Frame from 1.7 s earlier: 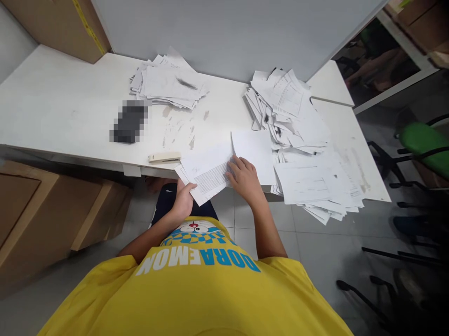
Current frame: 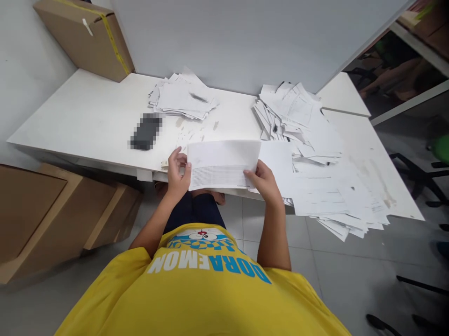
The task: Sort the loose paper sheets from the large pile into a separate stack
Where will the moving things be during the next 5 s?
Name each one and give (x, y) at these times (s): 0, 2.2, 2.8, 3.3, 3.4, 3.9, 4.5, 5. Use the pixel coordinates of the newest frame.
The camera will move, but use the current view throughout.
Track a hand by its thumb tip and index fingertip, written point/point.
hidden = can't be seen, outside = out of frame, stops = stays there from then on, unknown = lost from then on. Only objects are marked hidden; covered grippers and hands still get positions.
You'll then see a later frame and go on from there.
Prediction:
paper sheet with dense gray text block: (223, 164) (215, 99) (175, 97) stops
blank white paper sheet: (278, 164) (278, 164) (278, 164) (243, 168) (244, 165) (218, 181) (214, 179) (229, 127)
cream stapler: (166, 165) (177, 169) (173, 163) (176, 162) (175, 163) (176, 165) stops
left hand: (188, 163)/(179, 146) (177, 172)/(184, 163) (174, 171)/(181, 160) (178, 172)/(182, 155) (179, 175)/(182, 157) (180, 177)/(183, 161) (178, 172)/(184, 163) (179, 173)/(183, 163)
right hand: (245, 170)/(243, 165) (232, 111)/(232, 106) (235, 126)/(237, 115) (267, 189)/(260, 180) (261, 170)/(259, 169) (238, 177)/(236, 176) (235, 172)/(232, 172) (251, 125)/(251, 125)

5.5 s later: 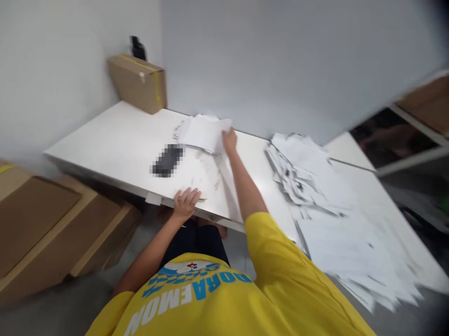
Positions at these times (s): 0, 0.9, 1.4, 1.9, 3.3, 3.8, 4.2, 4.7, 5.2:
paper sheet with thin outlined form: (333, 247) (358, 240) (359, 236) (358, 235) (245, 208) (246, 210) (244, 218) (241, 223) (242, 217)
cream stapler: (192, 197) (202, 187) (202, 188) (200, 188) stops
left hand: (194, 202)/(200, 194) (198, 194)/(197, 182) (199, 192)/(196, 183) (197, 195)/(195, 183) (225, 214)/(225, 212) (228, 217)/(226, 217) (227, 220)/(226, 220) (222, 221)/(222, 226) (216, 215)/(216, 220)
right hand: (224, 131)/(226, 129) (323, 254)/(328, 233) (335, 254)/(332, 237) (335, 244)/(338, 237) (224, 239)/(224, 221) (236, 232)/(237, 217) (264, 224)/(270, 214) (269, 234)/(273, 232) (264, 230)/(264, 223)

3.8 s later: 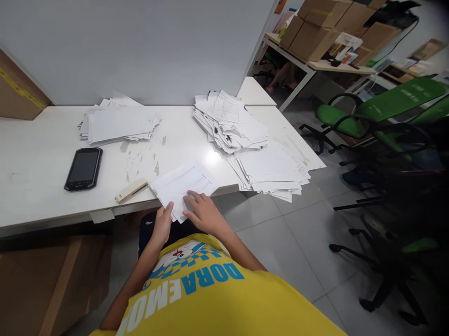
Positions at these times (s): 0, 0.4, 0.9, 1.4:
paper sheet with thin outlined form: (182, 187) (186, 194) (186, 200) (183, 194)
left hand: (173, 201)/(176, 200) (173, 203)/(178, 203) (169, 208)/(177, 210) (161, 205)/(168, 208)
right hand: (184, 210)/(184, 196) (208, 189)/(212, 178) (215, 195)/(219, 191) (208, 194)/(208, 188)

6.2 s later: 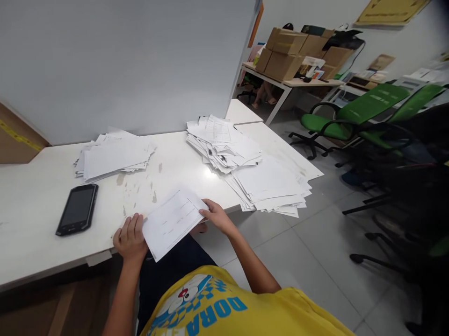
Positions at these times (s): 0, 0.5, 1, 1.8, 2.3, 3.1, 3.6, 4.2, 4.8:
paper sheet with thin outlined form: (173, 221) (174, 172) (128, 153) stops
white paper sheets with printed questions: (267, 179) (267, 179) (267, 179) (267, 181) (265, 176) (238, 130) (213, 135) (184, 212) (191, 225)
cream stapler: hidden hidden (131, 231) (134, 223) (136, 222) hidden hidden (132, 231) (132, 231)
left hand: (144, 226)/(141, 216) (143, 235)/(143, 218) (144, 233)/(143, 217) (147, 227)/(142, 215) (148, 226)/(142, 214) (146, 235)/(144, 217) (144, 238)/(145, 220) (179, 236)/(190, 236) (180, 234)/(186, 232)
right hand: (199, 210)/(195, 204) (205, 176)/(204, 169) (146, 156)/(151, 152) (257, 190)/(256, 190) (270, 187)/(265, 188) (211, 142)/(221, 133) (215, 143)/(211, 140) (202, 234)/(198, 222) (215, 224)/(200, 231)

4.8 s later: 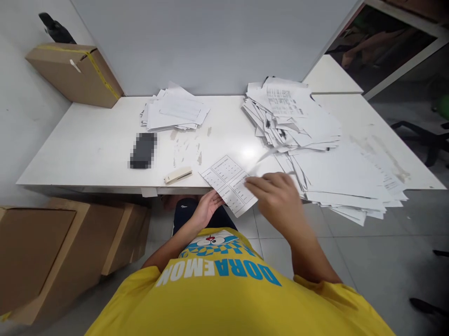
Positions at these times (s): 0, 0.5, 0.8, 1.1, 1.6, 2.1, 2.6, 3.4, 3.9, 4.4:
white paper sheets with printed questions: (235, 182) (229, 177) (231, 178) (235, 185) (234, 186) (222, 185) (222, 186) (219, 182) stops
left hand: (217, 189)/(222, 190) (228, 191)/(226, 198) (233, 193)/(229, 196) (232, 196)/(229, 195) (216, 203)/(215, 196) (203, 206)/(203, 195) (203, 199)/(203, 203) (203, 202)/(197, 193) (187, 191)/(193, 172) (190, 180)/(190, 167)
right hand: (258, 189)/(239, 191) (236, 215)/(221, 217) (274, 202)/(265, 207) (253, 198)/(251, 192) (259, 192)/(255, 187) (245, 187)/(241, 180) (246, 187)/(243, 178) (242, 177)/(242, 165) (239, 172)/(239, 160) (238, 172)/(237, 162)

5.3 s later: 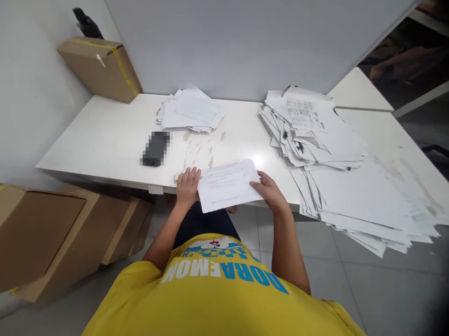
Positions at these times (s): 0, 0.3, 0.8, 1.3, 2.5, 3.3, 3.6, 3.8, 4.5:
white paper sheets with printed questions: (229, 185) (248, 162) (191, 111) (184, 108) stops
paper sheet with dark printed figures: (304, 113) (304, 113) (304, 113) (304, 113) (300, 113) (241, 182) (238, 184) (238, 193) (246, 198)
left hand: (197, 183)/(199, 171) (193, 189)/(198, 172) (189, 185)/(194, 170) (193, 183)/(193, 172) (192, 184)/(195, 172) (219, 191)/(222, 169) (227, 188)/(237, 183) (221, 181)/(220, 174) (239, 204)/(246, 206)
right hand: (248, 180)/(248, 172) (267, 169)/(268, 161) (215, 120)/(221, 114) (247, 113)/(255, 105) (308, 134)/(303, 135) (253, 197)/(244, 195) (261, 199)/(256, 192) (259, 200)/(261, 188) (281, 196)/(272, 189)

